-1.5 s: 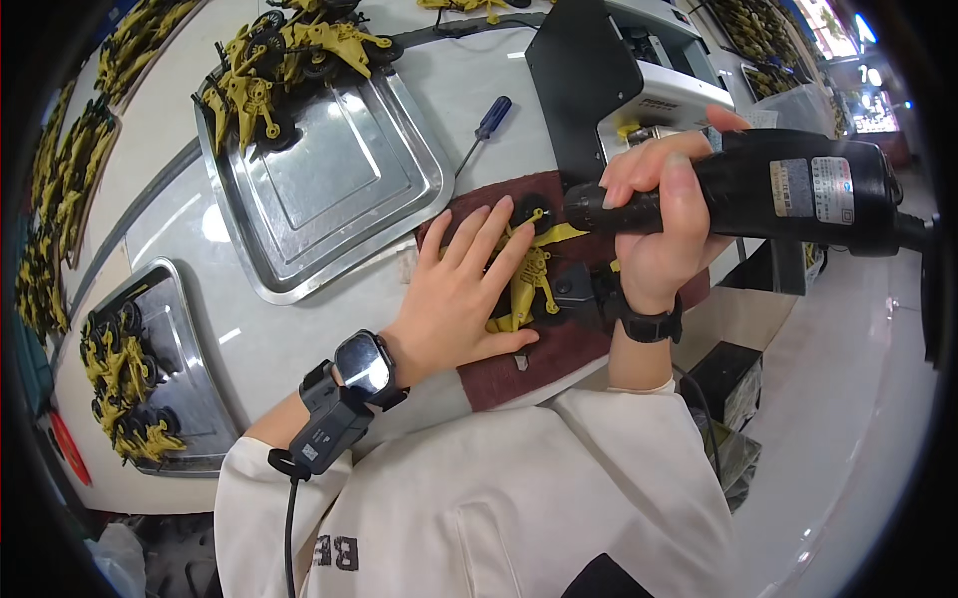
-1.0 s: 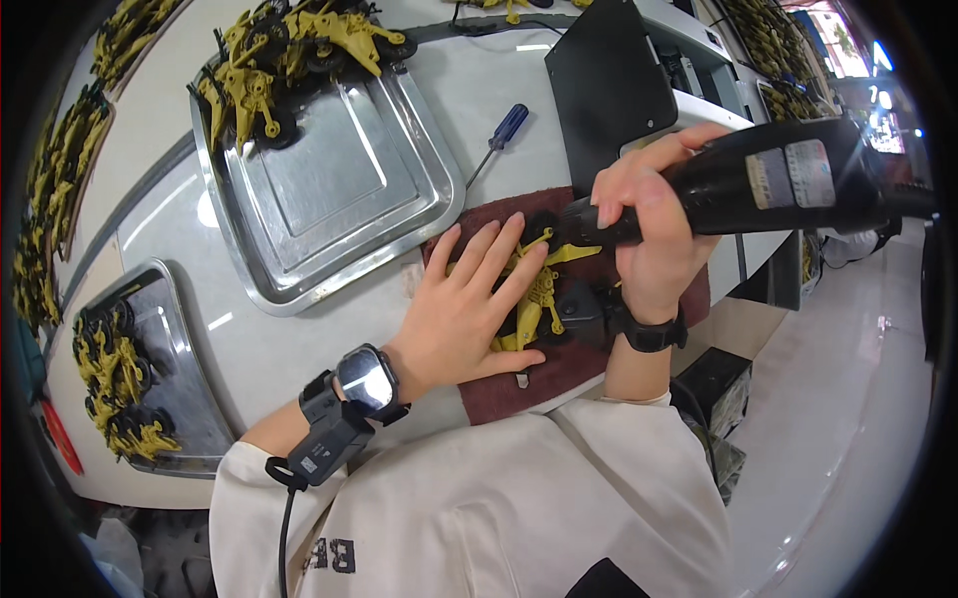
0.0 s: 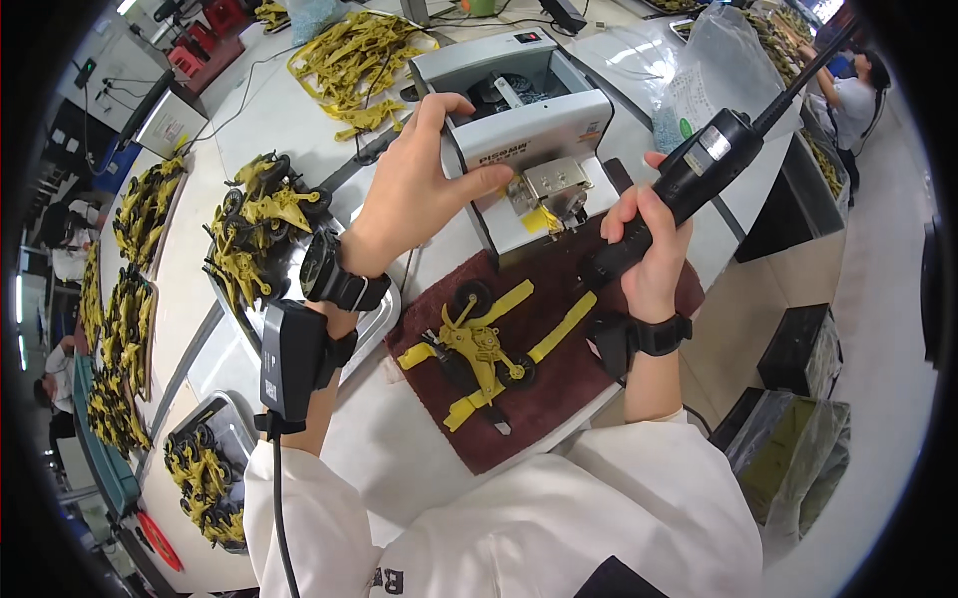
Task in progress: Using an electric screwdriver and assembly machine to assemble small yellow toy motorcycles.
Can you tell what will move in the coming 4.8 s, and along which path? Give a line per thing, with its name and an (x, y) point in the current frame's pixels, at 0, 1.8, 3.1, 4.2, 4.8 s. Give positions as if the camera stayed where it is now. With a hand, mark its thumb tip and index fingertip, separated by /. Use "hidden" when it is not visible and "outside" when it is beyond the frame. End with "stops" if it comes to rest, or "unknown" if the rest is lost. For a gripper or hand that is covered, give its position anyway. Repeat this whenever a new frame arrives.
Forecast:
black electric screwdriver: (681, 187) (674, 200) (547, 315) (658, 133) (516, 237)
yellow toy motorcycle: (280, 206) (348, 311) (511, 344) (504, 343) (514, 343)
left hand: (504, 176)/(464, 111) (345, 340)/(267, 259) (509, 388)/(460, 308) stops
right hand: (642, 190)/(644, 156) (686, 192)/(662, 151) (571, 407)/(524, 188) (648, 110)/(635, 58) (489, 251)/(507, 146)

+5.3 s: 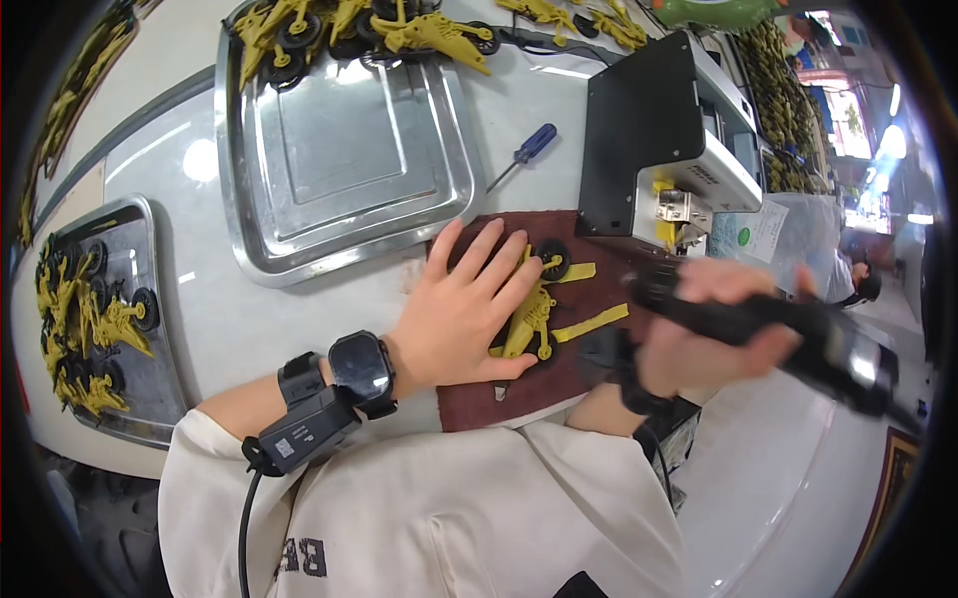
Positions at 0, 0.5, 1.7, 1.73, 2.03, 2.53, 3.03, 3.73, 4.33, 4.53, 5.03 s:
black electric screwdriver: (766, 329) (784, 338) (828, 317) (818, 292) (763, 376) (705, 428) (706, 423) (726, 436) (669, 467) (675, 468) (651, 475)
right hand: (802, 364)/(809, 270) (814, 357)/(814, 273) (854, 326)/(849, 252) (851, 284)/(839, 232) (771, 406)/(780, 302) (680, 475)/(722, 358) (665, 463)/(692, 365) (707, 479)/(777, 356) (611, 528)/(688, 412) (609, 524)/(693, 414) (566, 493)/(624, 393)

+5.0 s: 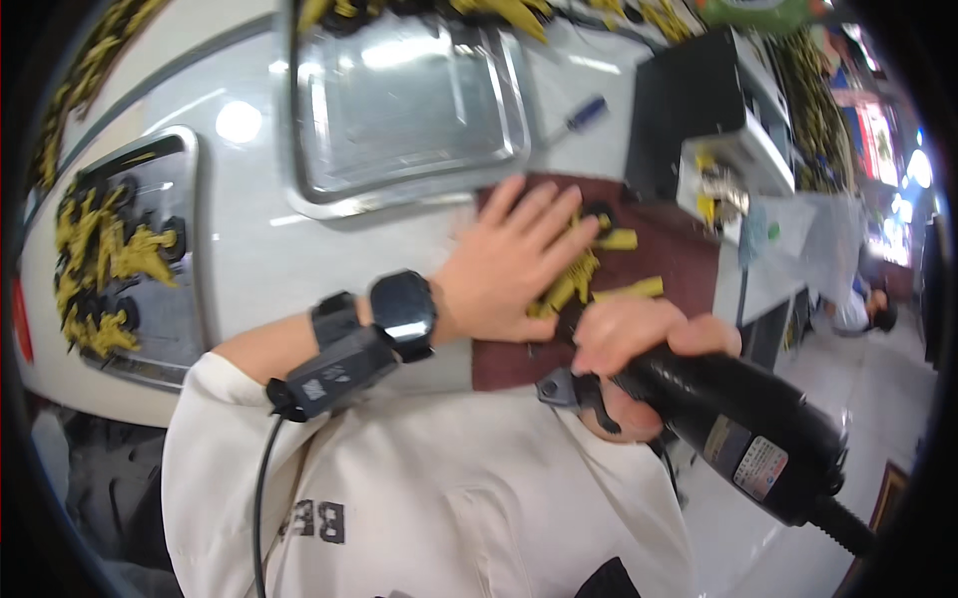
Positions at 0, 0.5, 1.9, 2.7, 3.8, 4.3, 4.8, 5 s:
black electric screwdriver: (711, 411) (750, 323) (798, 338) (771, 318) (800, 351) (814, 343) (764, 280) (757, 274)
yellow toy motorcycle: (572, 272) (132, 249) (148, 265) stops
yellow toy motorcycle: (501, 10) (501, 10) (587, 294) (577, 277) (582, 278) (583, 277) (574, 279) (575, 278)
left hand: (552, 320)/(594, 219) (137, 212)/(85, 205) (569, 338)/(603, 263) (558, 322)/(596, 240) (561, 325)/(597, 245) (564, 324)/(598, 238) (557, 320)/(589, 224) (561, 319)/(590, 223)
right hand: (624, 433)/(689, 325) (799, 341)/(789, 274) (814, 365)/(813, 271) (776, 360)/(770, 241) (819, 387)/(839, 305) (834, 373)/(847, 283) (715, 286)/(737, 193) (674, 271)/(719, 199)

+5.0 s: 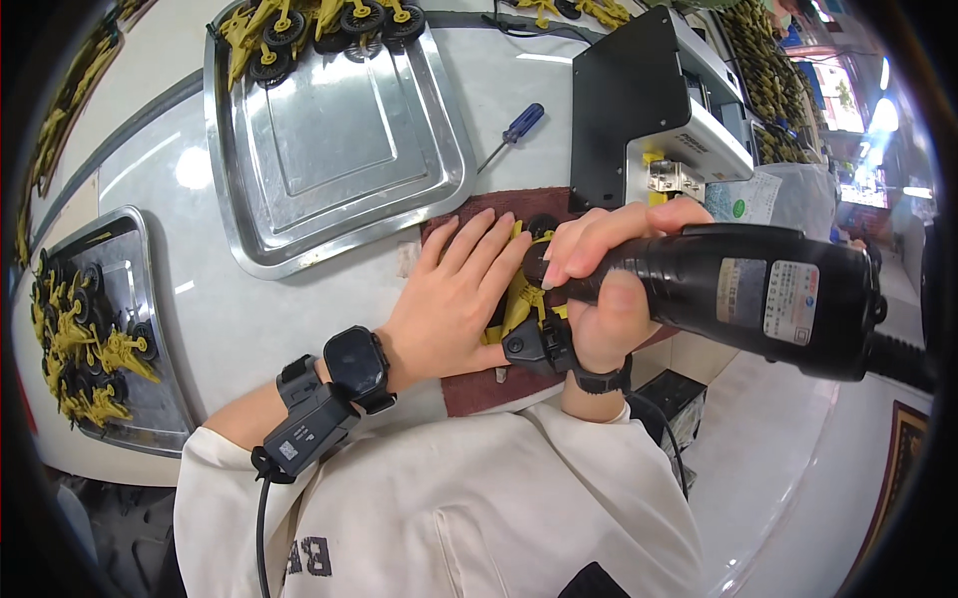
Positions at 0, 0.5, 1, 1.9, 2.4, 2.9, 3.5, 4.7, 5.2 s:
black electric screwdriver: (704, 281) (818, 239) (757, 283) (737, 208) (736, 233) (732, 234) (741, 231) (721, 197) (765, 293)
right hand: (602, 296)/(652, 199) (818, 201)/(828, 180) (759, 289)/(780, 192) (688, 188)/(715, 120) (671, 207)/(718, 143) (690, 207)/(741, 152) (708, 205)/(734, 157) (682, 184)/(700, 124) (796, 313)/(808, 229)

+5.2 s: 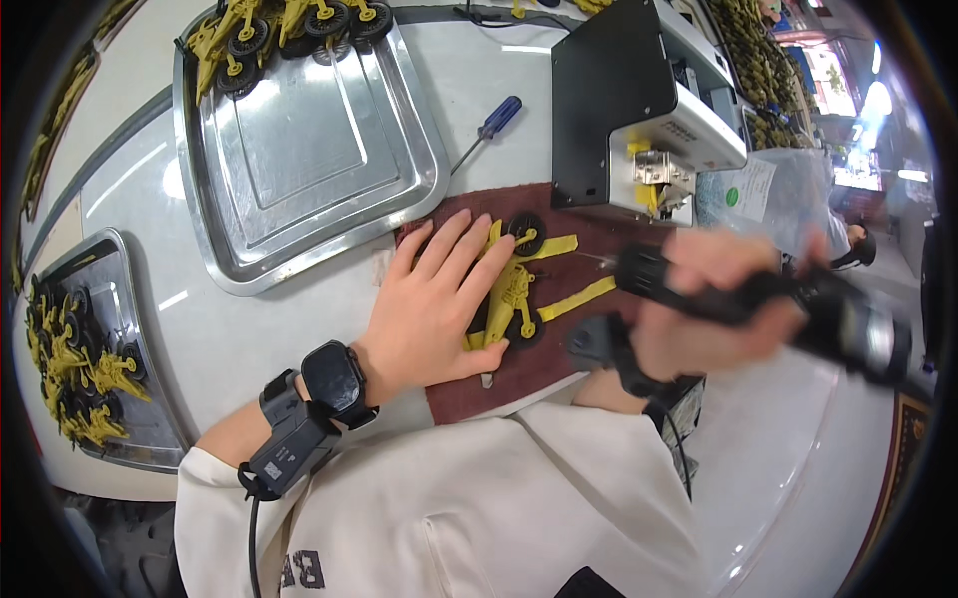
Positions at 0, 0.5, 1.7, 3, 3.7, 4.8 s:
black electric screwdriver: (766, 299) (788, 287) (809, 351) (719, 424) (741, 269) (786, 338)
yellow toy motorcycle: (509, 287) (504, 281) (516, 283) (517, 296) hidden (38, 281)
yellow toy motorcycle: hidden hidden hidden outside outside (511, 255)
left hand: (497, 339)/(507, 240) (491, 331)/(498, 230) (500, 335)/(510, 231) (487, 348)/(501, 240) (112, 324)/(31, 324) (505, 407)/(542, 299)
right hand: (800, 324)/(813, 227) (799, 283)/(796, 214) (845, 367)/(856, 287) (603, 437)/(675, 345) (709, 254)/(735, 228) (793, 345)/(811, 272)

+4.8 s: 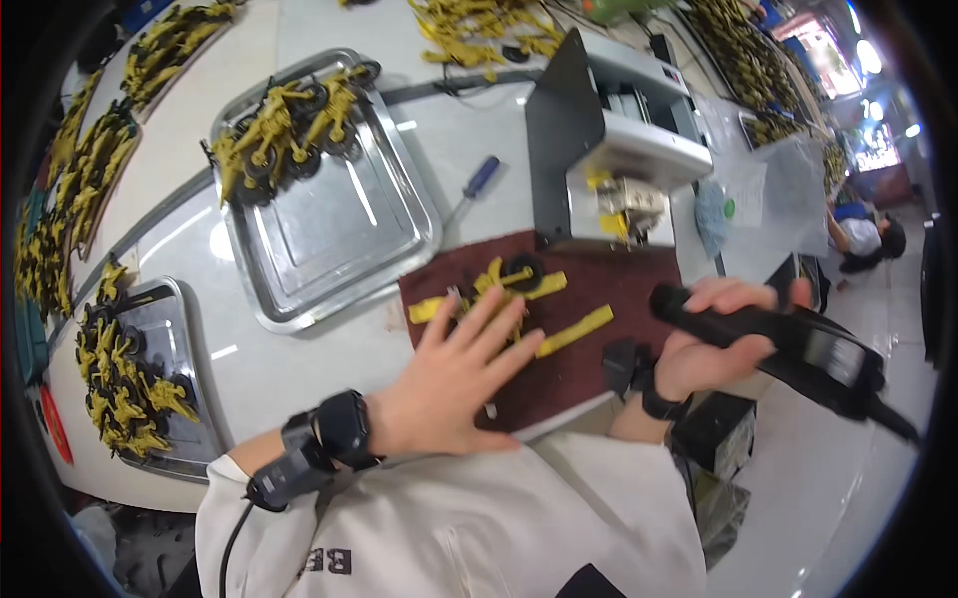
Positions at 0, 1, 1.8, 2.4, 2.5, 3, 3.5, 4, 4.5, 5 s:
black electric screwdriver: (771, 341) (667, 329) (816, 305) (699, 364) (694, 356) (649, 269) (784, 339) (751, 329) (664, 223) (685, 260)
yellow toy motorcycle: (495, 299) (499, 330) (502, 327) (496, 325) (497, 324) (491, 328) (503, 328) (502, 330) (496, 326) hidden
left hand: (511, 438)/(537, 338) (500, 377)/(513, 299) (498, 379)/(510, 299) (496, 373)/(490, 280) (496, 374)/(489, 280) (495, 375)/(492, 279) (499, 379)/(508, 296) (500, 375)/(499, 289) (500, 377)/(498, 291) unknown
right hand: (772, 345)/(795, 265) (622, 346)/(688, 226) (835, 280)/(851, 220) (672, 380)/(732, 251) (652, 375)/(718, 244) (556, 272)/(609, 182) (801, 326)/(828, 247) (744, 325)/(773, 230) (584, 216)/(634, 163) (666, 247)/(699, 176)

